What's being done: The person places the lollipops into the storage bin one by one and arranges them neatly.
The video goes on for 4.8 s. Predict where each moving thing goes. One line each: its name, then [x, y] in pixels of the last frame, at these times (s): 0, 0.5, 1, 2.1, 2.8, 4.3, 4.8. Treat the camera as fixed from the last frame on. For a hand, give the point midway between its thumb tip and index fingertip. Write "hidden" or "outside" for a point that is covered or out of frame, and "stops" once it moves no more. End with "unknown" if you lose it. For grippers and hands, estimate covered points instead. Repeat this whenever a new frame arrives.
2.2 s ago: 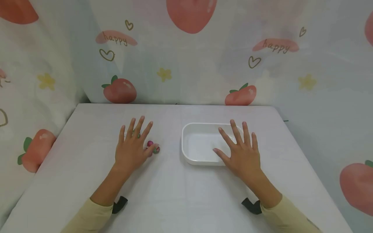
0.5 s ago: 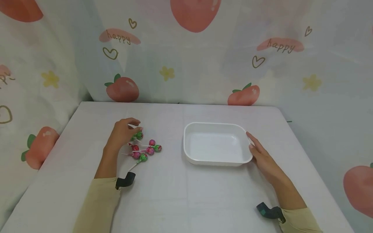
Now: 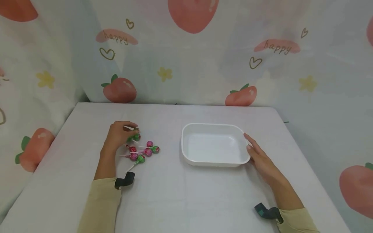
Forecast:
green lollipop: [136, 130] [135, 131] [137, 131] [159, 122] [178, 123] [225, 135] [229, 138]
left hand: [144, 129] [142, 130] [144, 132] [167, 123] [187, 124] [232, 136] [236, 139]

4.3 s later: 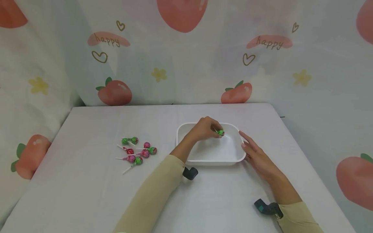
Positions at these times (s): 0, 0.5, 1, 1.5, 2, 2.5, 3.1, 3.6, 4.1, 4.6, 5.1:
left hand: [228, 134] [232, 136] [232, 137] [232, 138] [232, 138] [231, 135] [219, 134] [204, 134] [183, 130] [155, 136] [142, 139]

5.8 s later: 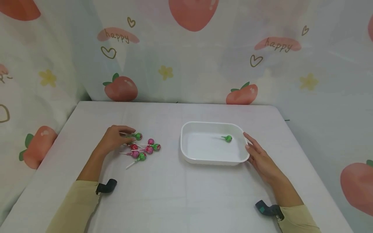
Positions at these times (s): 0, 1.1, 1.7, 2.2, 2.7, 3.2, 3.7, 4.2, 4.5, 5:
green lollipop: [138, 137] [142, 133] [159, 124] [182, 126] [201, 133] [213, 137] [225, 141] [229, 143] [230, 144] [230, 147]
left hand: [142, 136] [149, 135] [167, 126] [190, 127] [208, 134] [221, 139] [232, 142] [236, 145] stops

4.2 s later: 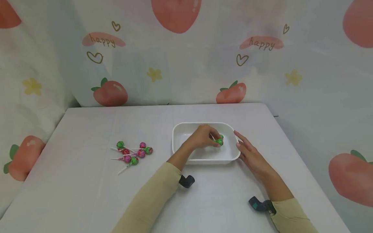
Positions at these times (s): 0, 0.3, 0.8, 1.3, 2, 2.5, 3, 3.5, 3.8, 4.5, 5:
left hand: [226, 143] [228, 143] [227, 145] [227, 144] [227, 144] [226, 144] [226, 141] [218, 140] [212, 140] [180, 140] [153, 141]

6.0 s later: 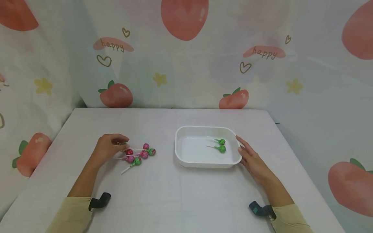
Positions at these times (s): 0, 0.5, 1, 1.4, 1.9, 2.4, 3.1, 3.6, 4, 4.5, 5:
green lollipop: hidden [122, 144] [125, 145] [126, 143] [126, 143] [127, 142] [137, 129] [149, 125] [163, 124] [183, 130] [200, 138]
left hand: [135, 143] [129, 142] [130, 141] [133, 140] [136, 141] [136, 142] [145, 129] [158, 125] [171, 126] [190, 132] [207, 139]

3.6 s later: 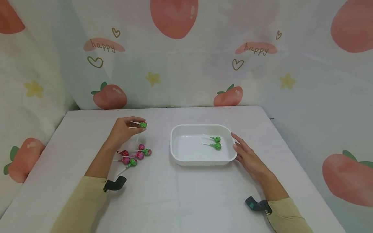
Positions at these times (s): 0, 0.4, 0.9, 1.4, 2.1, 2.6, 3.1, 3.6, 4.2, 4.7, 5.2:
green lollipop: [143, 125] [157, 124] [177, 129] [194, 137] [213, 146] [220, 149] stops
left hand: [152, 125] [165, 125] [184, 130] [202, 137] [220, 147] [227, 150] stops

